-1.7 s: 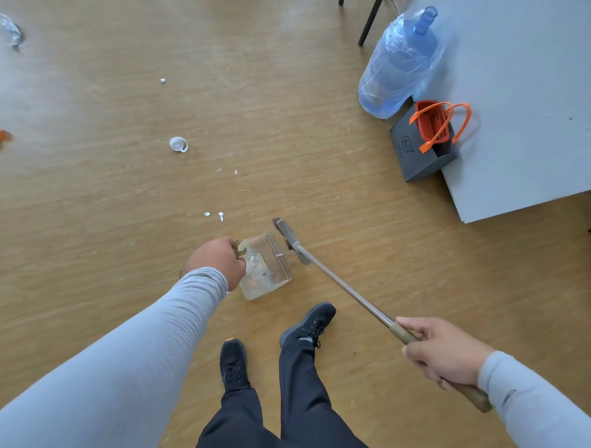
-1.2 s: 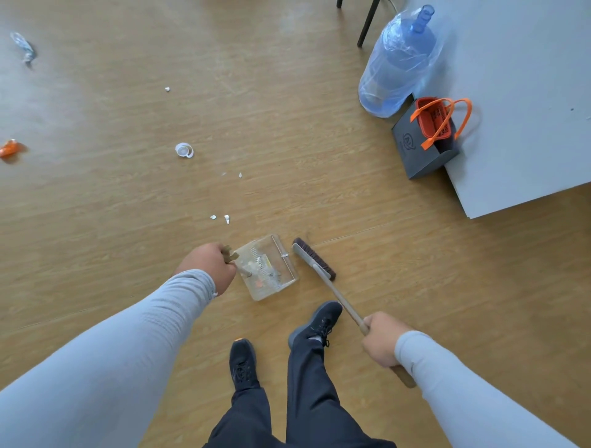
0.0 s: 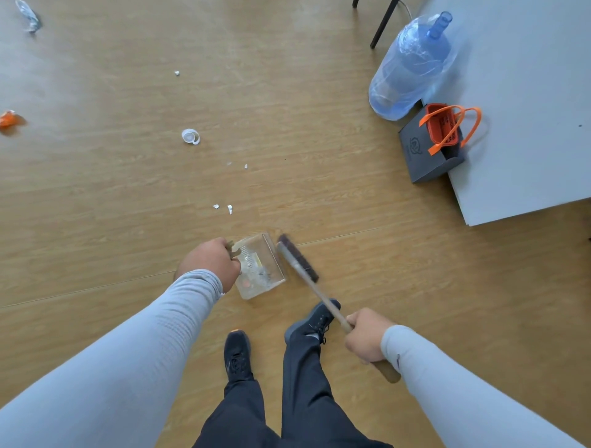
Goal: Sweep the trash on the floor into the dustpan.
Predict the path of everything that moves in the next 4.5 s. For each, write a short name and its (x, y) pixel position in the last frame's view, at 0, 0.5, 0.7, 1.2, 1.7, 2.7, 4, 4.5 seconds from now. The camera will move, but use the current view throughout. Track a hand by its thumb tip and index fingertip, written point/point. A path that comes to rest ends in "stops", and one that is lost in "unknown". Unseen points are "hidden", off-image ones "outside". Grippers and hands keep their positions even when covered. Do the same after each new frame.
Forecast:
clear long-handled dustpan: (256, 265) (258, 264) (259, 261) (254, 259) (209, 234) (95, 173) (67, 126) (108, 64)
long-handled broom: (323, 297) (371, 264) (349, 258) (352, 266) (324, 213) (165, 174) (171, 85) (174, 25)
left hand: (231, 255)/(229, 253) (232, 259)/(229, 253) (233, 258)/(227, 252) (227, 262)/(223, 254) (136, 231)/(135, 223) (58, 166)/(69, 161) (25, 123)/(34, 121) (68, 63)/(67, 63)
right hand: (356, 341)/(345, 340) (408, 312)/(398, 296) (367, 304)/(362, 300) (409, 324)/(396, 315) (367, 249)/(359, 235) (173, 201)/(182, 209) (197, 111)/(207, 105) (199, 39)/(196, 49)

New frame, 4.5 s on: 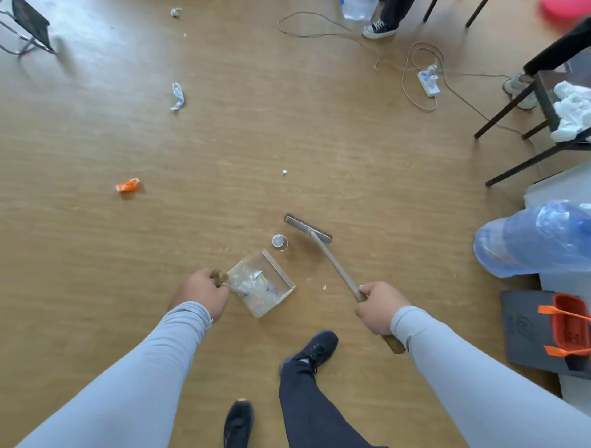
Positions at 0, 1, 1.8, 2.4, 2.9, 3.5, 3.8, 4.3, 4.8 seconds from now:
clear long-handled dustpan: (258, 283) (257, 291) (268, 300) (266, 295) (280, 289) (284, 285) (296, 254) (287, 166) (250, 110)
long-handled broom: (338, 267) (376, 328) (363, 333) (348, 350) (388, 338) (387, 341) (427, 275) (386, 175) (336, 115)
left hand: (223, 282)/(220, 277) (235, 289)/(233, 281) (244, 289)/(243, 277) (244, 287)/(243, 277) (254, 277)/(255, 265) (241, 272)/(241, 263) (240, 235)/(240, 224) (231, 151)/(230, 142) (223, 109)/(224, 104)
right hand: (366, 308)/(354, 297) (391, 388)/(391, 365) (392, 408)/(387, 374) (410, 439)/(401, 402) (397, 395)/(395, 391) (435, 428)/(422, 419) (469, 339)/(451, 328) (415, 217)/(412, 214) (358, 140)/(350, 144)

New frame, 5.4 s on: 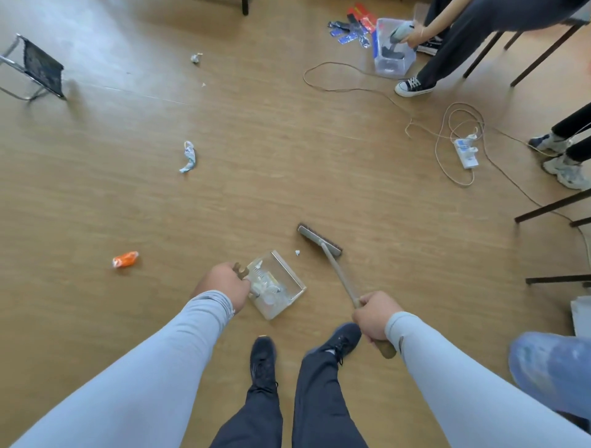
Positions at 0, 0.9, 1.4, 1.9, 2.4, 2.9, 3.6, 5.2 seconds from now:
clear long-handled dustpan: (272, 285) (264, 284) (266, 282) (261, 293) (286, 293) (362, 247) (391, 163) (280, 31)
long-handled broom: (339, 273) (331, 304) (335, 301) (353, 329) (418, 338) (484, 315) (485, 213) (358, 31)
left hand: (244, 278)/(243, 274) (243, 278)/(244, 276) (242, 278)/(243, 276) (237, 292)/(240, 289) (247, 279)/(253, 272) (315, 220)/(316, 217) (333, 134)/(327, 145) (231, 17)/(230, 20)
right hand: (364, 320)/(356, 313) (389, 353)/(378, 331) (350, 361)/(343, 352) (405, 395)/(394, 382) (451, 396)/(457, 406) (502, 350)/(500, 351) (480, 226)/(473, 218) (360, 49)/(356, 47)

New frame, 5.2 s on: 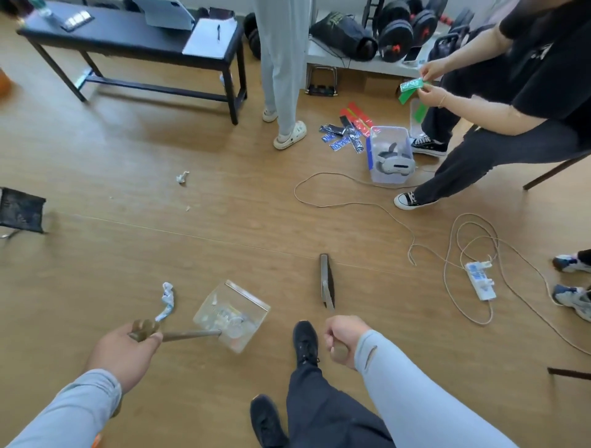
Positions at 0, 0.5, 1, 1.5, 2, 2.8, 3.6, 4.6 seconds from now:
clear long-handled dustpan: (229, 318) (223, 284) (195, 304) (142, 352) (118, 366) (110, 369) (120, 228) (94, 176)
long-handled broom: (331, 305) (383, 255) (271, 268) (234, 302) (185, 354) (179, 337) (205, 172) (141, 108)
left hand: (158, 336)/(157, 340) (154, 320)/(153, 321) (130, 349)/(127, 348) (115, 369)/(113, 366) (103, 384)/(106, 380) (99, 379)/(102, 380) (81, 250)/(82, 254) (76, 190)/(77, 196)
right hand: (332, 338)/(328, 331) (399, 280)/(395, 279) (270, 319)/(268, 315) (273, 332)/(265, 329) (222, 391)/(220, 390) (221, 351)/(223, 340) (239, 186)/(232, 186) (165, 109)/(163, 108)

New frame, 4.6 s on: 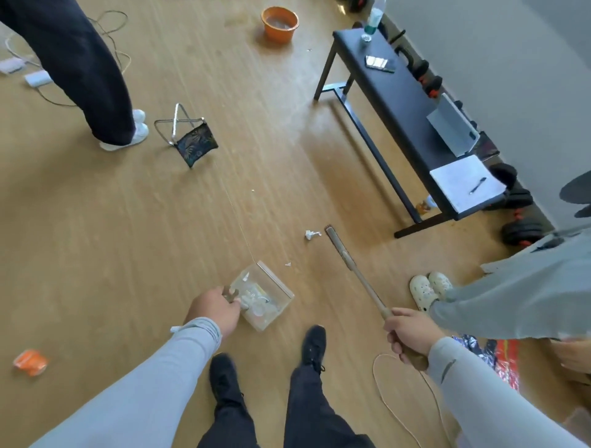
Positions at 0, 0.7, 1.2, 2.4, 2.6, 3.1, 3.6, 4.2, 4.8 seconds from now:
clear long-handled dustpan: (260, 296) (281, 271) (277, 274) (267, 217) (248, 204) (241, 159) (261, 127) (255, 112) (251, 188)
long-handled broom: (367, 286) (343, 259) (350, 260) (345, 232) (327, 208) (355, 145) (345, 108) (304, 84) (294, 164)
left hand: (234, 299)/(230, 298) (258, 277)/(256, 276) (258, 278)/(256, 280) (239, 223)/(235, 225) (227, 208)/(223, 209) (215, 172)/(212, 175) (229, 143)/(226, 140) (232, 136)/(225, 137) (234, 209)/(231, 212)
right hand: (389, 329)/(386, 314) (376, 293)/(366, 295) (390, 290)/(376, 286) (365, 264)/(360, 271) (361, 231)/(354, 229) (372, 168)/(372, 169) (337, 89)/(339, 87) (309, 115)/(307, 115) (341, 183)/(324, 182)

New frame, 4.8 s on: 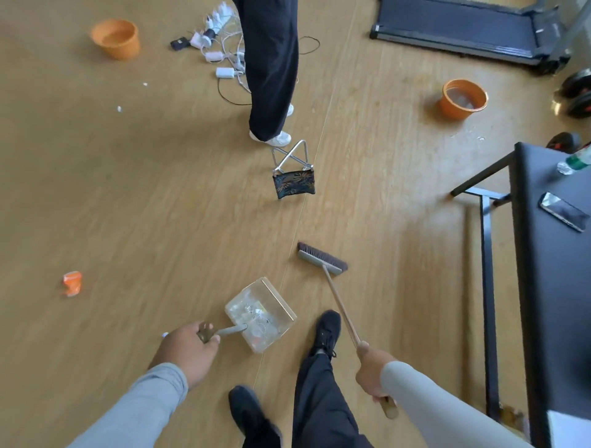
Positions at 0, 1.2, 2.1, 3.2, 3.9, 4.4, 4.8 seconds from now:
clear long-handled dustpan: (258, 315) (210, 348) (126, 411) outside outside outside outside
long-handled broom: (339, 303) (296, 336) (215, 316) outside outside outside outside
twisted blue-white wrapper: (165, 334) (165, 334) (165, 334) outside outside outside outside
left hand: (215, 335)/(214, 333) (190, 352)/(188, 346) outside outside outside outside outside
right hand: (374, 381)/(361, 350) (348, 409)/(333, 387) (268, 356)/(260, 346) outside outside outside outside

